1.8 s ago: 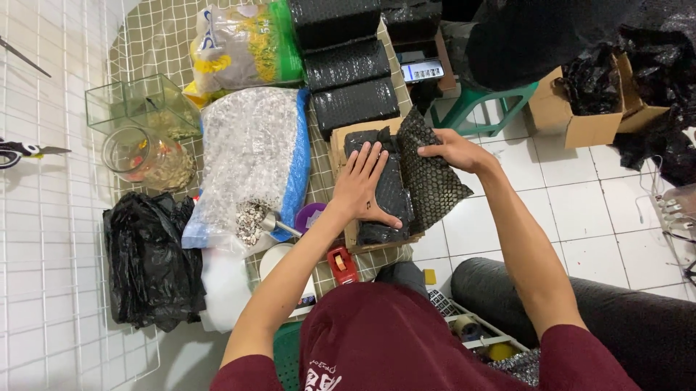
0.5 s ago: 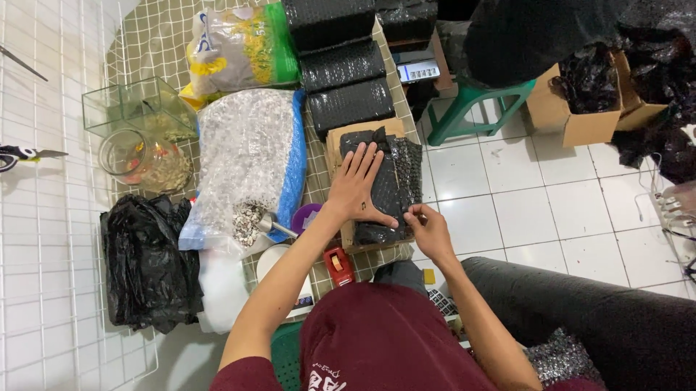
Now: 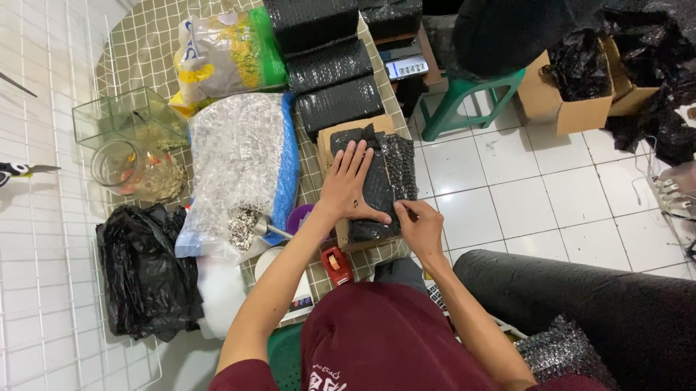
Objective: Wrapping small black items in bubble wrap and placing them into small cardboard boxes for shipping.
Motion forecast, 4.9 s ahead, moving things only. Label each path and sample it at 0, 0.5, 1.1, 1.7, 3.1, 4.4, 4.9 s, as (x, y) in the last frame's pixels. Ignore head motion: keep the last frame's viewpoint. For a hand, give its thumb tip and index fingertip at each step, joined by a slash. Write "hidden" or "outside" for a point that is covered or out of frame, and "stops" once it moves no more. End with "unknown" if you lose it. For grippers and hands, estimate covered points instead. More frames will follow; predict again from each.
right hand: (397, 203)/(399, 202) (386, 198)/(392, 194) (385, 195)/(393, 189) (419, 178)/(429, 191) (375, 152)/(382, 132) (393, 141)/(368, 120) (404, 140)/(396, 136)

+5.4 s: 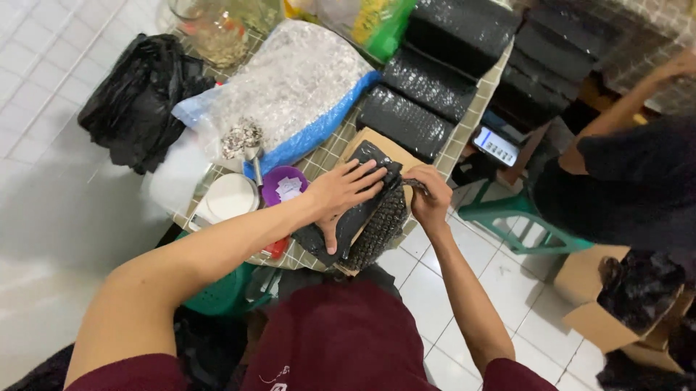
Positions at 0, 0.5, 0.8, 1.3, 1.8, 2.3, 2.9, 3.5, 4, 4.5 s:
black bubble wrap sheet: (380, 223) (369, 215) (370, 214) (370, 209) (367, 206) (366, 207) (364, 204) stops
left hand: (332, 258)/(387, 182) (330, 247)/(372, 197) (350, 219)/(361, 200) (345, 216)/(348, 204) (333, 238)/(334, 225) (335, 261)/(332, 254) (342, 254)/(344, 255) (336, 250)/(339, 256) (345, 258)/(343, 256) (347, 257)/(345, 253)
right hand: (408, 173)/(400, 177) (384, 155)/(371, 162) (368, 161)/(365, 159) (366, 162)/(368, 153) (364, 160)/(366, 152) (364, 159)/(370, 150) stops

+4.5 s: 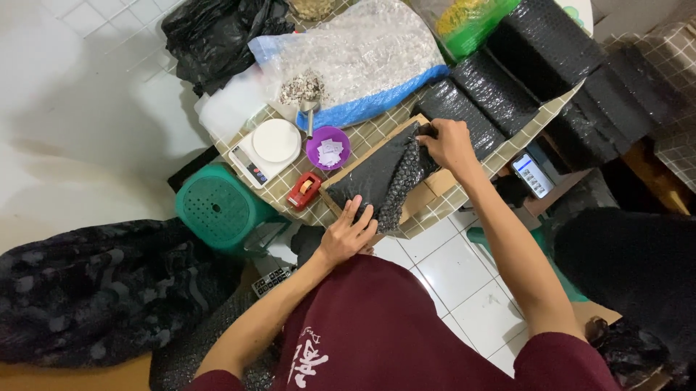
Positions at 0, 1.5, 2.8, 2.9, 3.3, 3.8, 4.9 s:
left hand: (375, 225)/(375, 221) (364, 211)/(365, 199) (349, 195)/(340, 200) (348, 195)/(341, 201) (348, 197)/(338, 202) (347, 192)/(332, 172) (338, 191)/(351, 177)

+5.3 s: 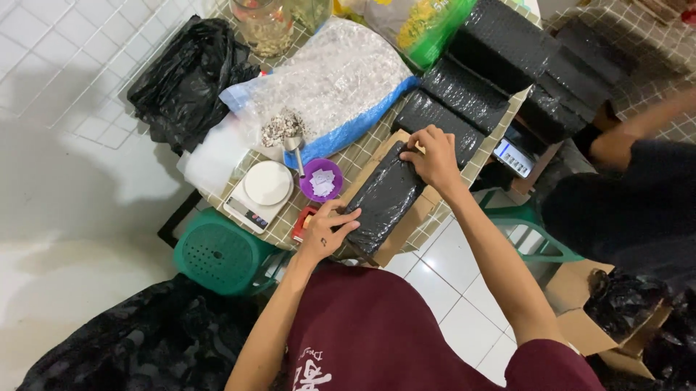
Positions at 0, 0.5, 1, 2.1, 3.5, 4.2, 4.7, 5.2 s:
left hand: (357, 221)/(361, 212) (356, 218)/(362, 214) (352, 217)/(372, 194) (344, 237)/(384, 172) (354, 224)/(354, 214) (344, 239)/(384, 176) (345, 243)/(386, 169) (349, 244)/(385, 166)
right hand: (402, 157)/(413, 148) (400, 158)/(406, 155) (387, 177)/(398, 155) (377, 199)/(396, 152) (363, 216)/(397, 155) (368, 216)/(394, 152) (374, 204)/(394, 148) (369, 216)/(396, 151)

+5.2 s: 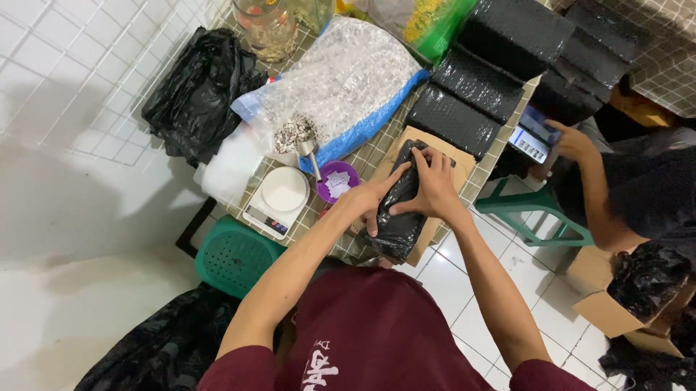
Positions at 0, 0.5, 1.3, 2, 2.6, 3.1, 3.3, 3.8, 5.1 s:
right hand: (390, 217)/(413, 149) (418, 167)/(418, 149) (315, 243)/(328, 239) (305, 234)/(318, 232) (314, 244)/(323, 244) (319, 249)/(327, 256) (326, 250)/(330, 258) (342, 277)/(336, 277) (412, 190)/(408, 186)

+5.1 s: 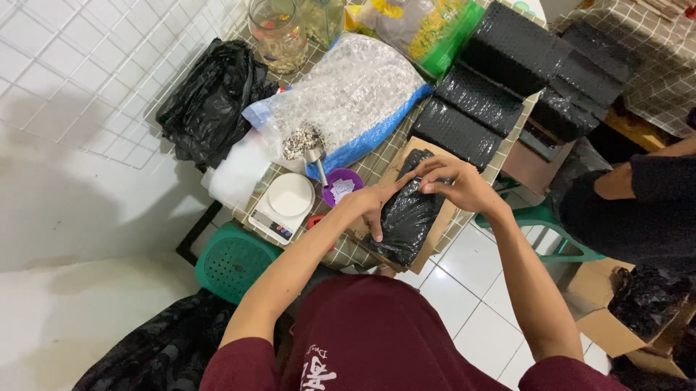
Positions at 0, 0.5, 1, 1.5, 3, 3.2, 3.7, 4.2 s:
left hand: (371, 241)/(410, 179) (380, 237)/(393, 208) (379, 228)/(375, 225) (380, 230)/(381, 221) (381, 243)/(396, 183) (383, 242)/(394, 177) (381, 245)/(402, 185) (384, 245)/(409, 177)
right hand: (421, 191)/(417, 188) (400, 203)/(390, 191) (392, 200)/(388, 194) (403, 197)/(396, 186) (394, 194)/(404, 192) (388, 197)/(397, 190) (392, 197)/(411, 175) (381, 199)/(398, 185)

